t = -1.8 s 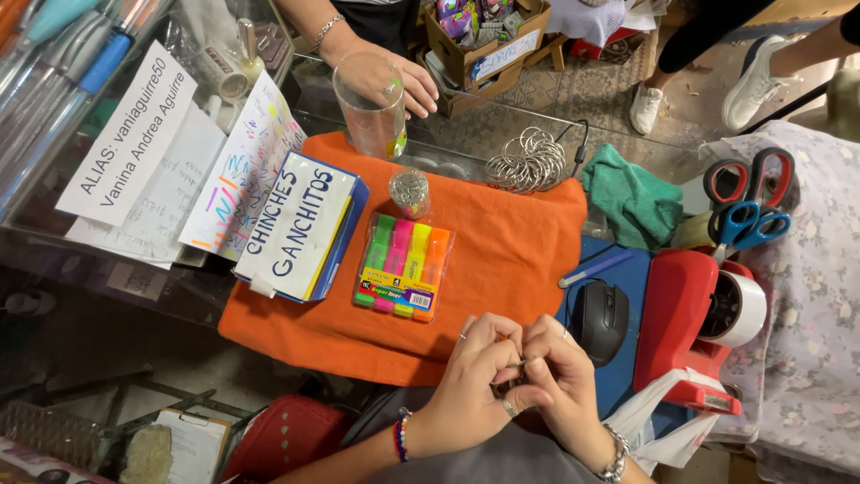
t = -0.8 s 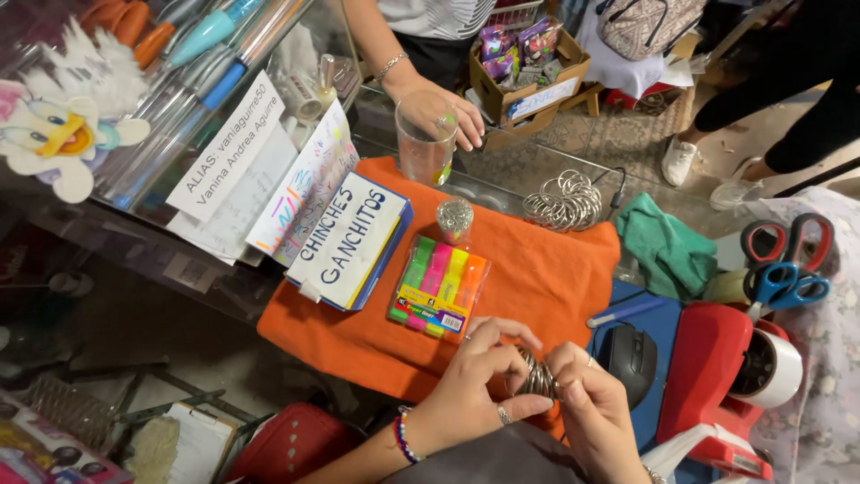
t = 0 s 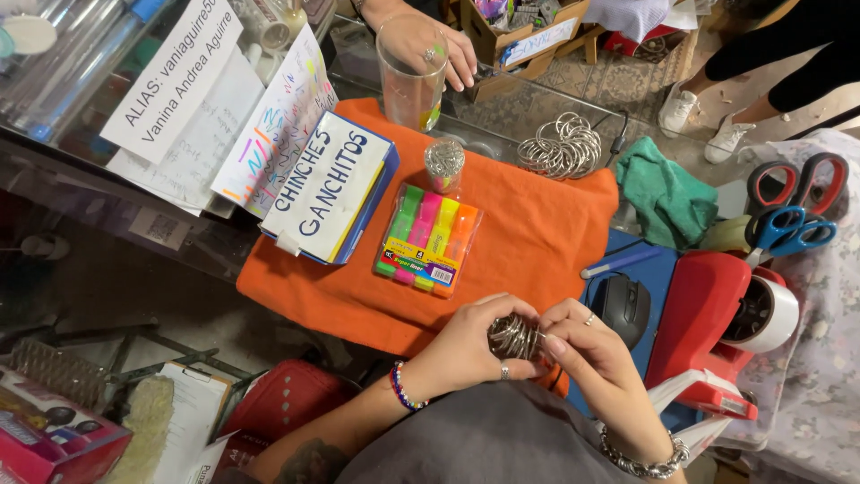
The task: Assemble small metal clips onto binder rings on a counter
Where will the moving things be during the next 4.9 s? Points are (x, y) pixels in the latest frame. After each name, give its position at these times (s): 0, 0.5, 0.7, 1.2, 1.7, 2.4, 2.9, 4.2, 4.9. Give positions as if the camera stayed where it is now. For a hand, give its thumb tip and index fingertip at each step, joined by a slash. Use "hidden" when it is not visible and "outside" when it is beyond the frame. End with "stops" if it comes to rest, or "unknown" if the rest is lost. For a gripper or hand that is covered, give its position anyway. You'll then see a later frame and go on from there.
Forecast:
small bunch of silver binder rings: (513, 336) (512, 341) (510, 334) (530, 274) (520, 268) (501, 265) stops
open hinged silver binder ring: hidden hidden (543, 328) (574, 292) (565, 302) (550, 330) (489, 309) (504, 321) (503, 330)
left hand: (537, 372)/(536, 325) (523, 370)/(525, 334) (533, 365)/(522, 328) (520, 288)/(523, 262) (494, 283)/(517, 247) (530, 352)/(527, 348) (477, 328)/(478, 327) (490, 334)/(484, 340) (492, 334)/(488, 338)
right hand: (550, 338)/(546, 366) (538, 330)/(537, 362) (554, 321)/(560, 352) (574, 313)/(563, 316) (549, 322)/(550, 326) (529, 344)/(549, 333) (554, 281)/(537, 265) (543, 286)/(537, 273) (540, 316)/(541, 323)

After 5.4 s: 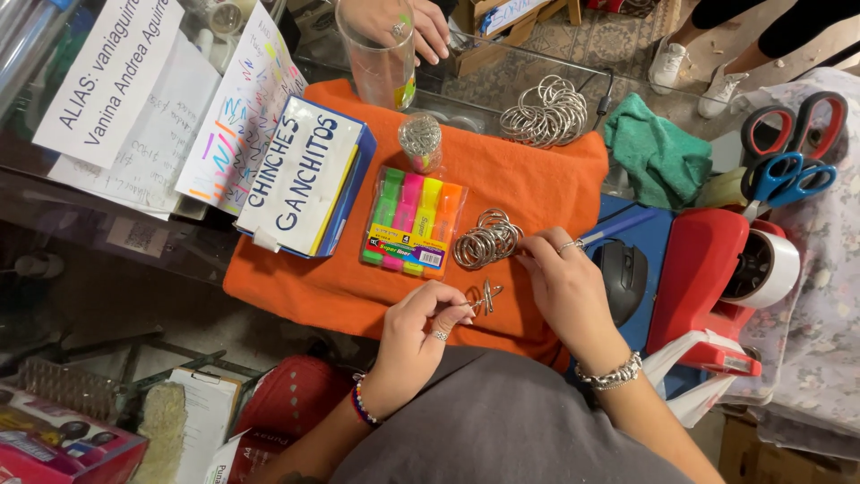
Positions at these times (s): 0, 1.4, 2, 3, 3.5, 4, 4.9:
open hinged silver binder ring: (481, 298) (463, 316) (460, 313) (434, 290) (454, 301) stops
single silver binder ring: hidden hidden hidden (469, 278) (500, 299) hidden hidden
left hand: (464, 304)/(463, 314) (440, 326)/(442, 334) (442, 316)/(448, 323) (407, 297)/(414, 308) (430, 306)/(434, 315) stops
right hand: (524, 255)/(521, 243) (480, 284)/(468, 262) (510, 273)/(489, 269) (480, 291)/(478, 289) (522, 287)/(514, 301) (502, 271)/(497, 266) (503, 295)/(503, 289)

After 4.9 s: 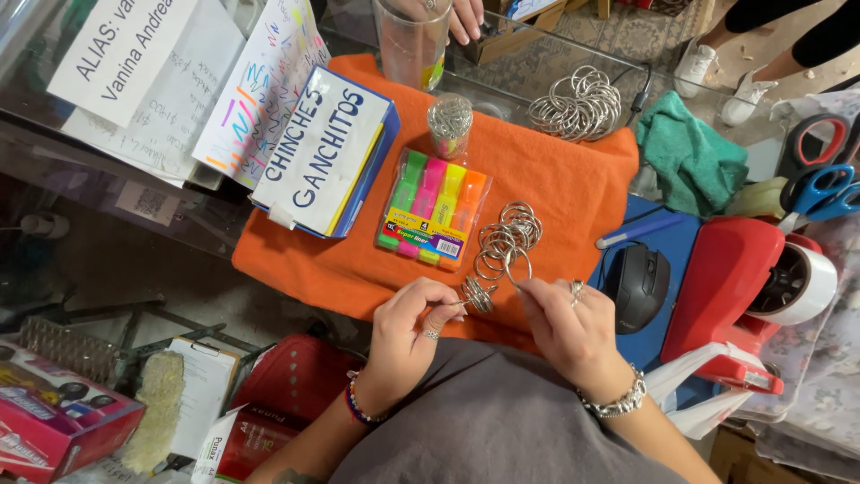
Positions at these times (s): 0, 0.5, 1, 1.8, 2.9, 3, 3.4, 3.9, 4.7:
open hinged silver binder ring: (477, 294) (481, 297) (467, 294) (472, 297) (487, 309) (488, 309) (487, 312) (489, 311) (472, 298)
left hand: (454, 300)/(455, 310) (449, 303)/(455, 314) (436, 296)/(442, 305) (447, 298)/(452, 307) (471, 316)/(470, 325) (471, 315)/(470, 326) (475, 319)/(472, 328) (469, 316)/(472, 326) (467, 309)/(465, 313)
right hand: (525, 291)/(525, 285) (530, 284)/(532, 280) (524, 285)/(503, 278) (517, 306)/(517, 297) (511, 300)/(505, 293) (514, 299)/(509, 295) (516, 300)/(512, 312) (518, 304)/(512, 302) (537, 298)/(527, 297)

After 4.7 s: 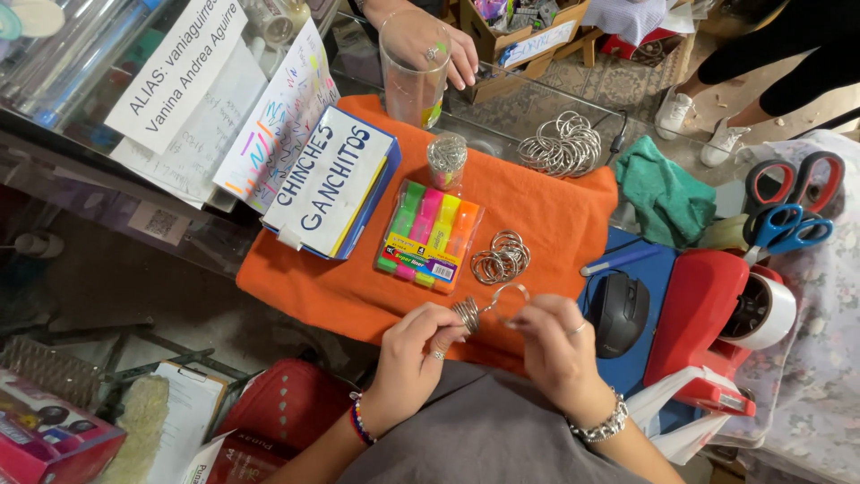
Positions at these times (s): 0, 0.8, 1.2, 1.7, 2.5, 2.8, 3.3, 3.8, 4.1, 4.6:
open hinged silver binder ring: (466, 316) (480, 321) (477, 322) (483, 327) (473, 319) (476, 318) (470, 310) (473, 309) (481, 318) (476, 313)
single silver binder ring: hidden hidden hidden hidden (515, 286) (484, 310) hidden hidden hidden hidden
single silver binder ring: hidden hidden hidden hidden hidden hidden (506, 277) (524, 292) hidden hidden
right hand: (527, 319)/(518, 318) (502, 300)/(498, 293) (535, 301)/(517, 285) (509, 332)/(506, 321) (535, 297)/(522, 293) (509, 323)/(504, 313) (517, 289)/(516, 288) (546, 307)/(528, 310) (529, 311)/(520, 311) (527, 291)/(521, 288)

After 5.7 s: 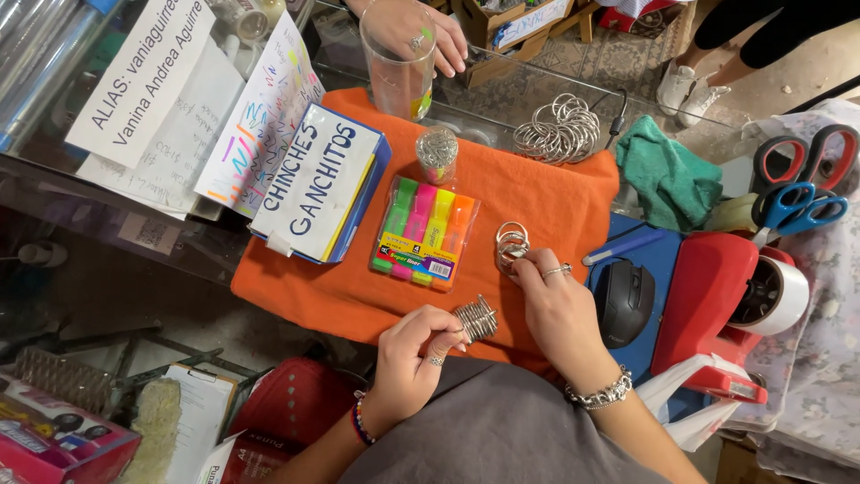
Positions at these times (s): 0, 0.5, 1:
single silver binder ring: hidden (515, 270) (493, 309)
right hand: (519, 272)/(521, 269) (536, 278)/(530, 278) (510, 320)/(509, 316)

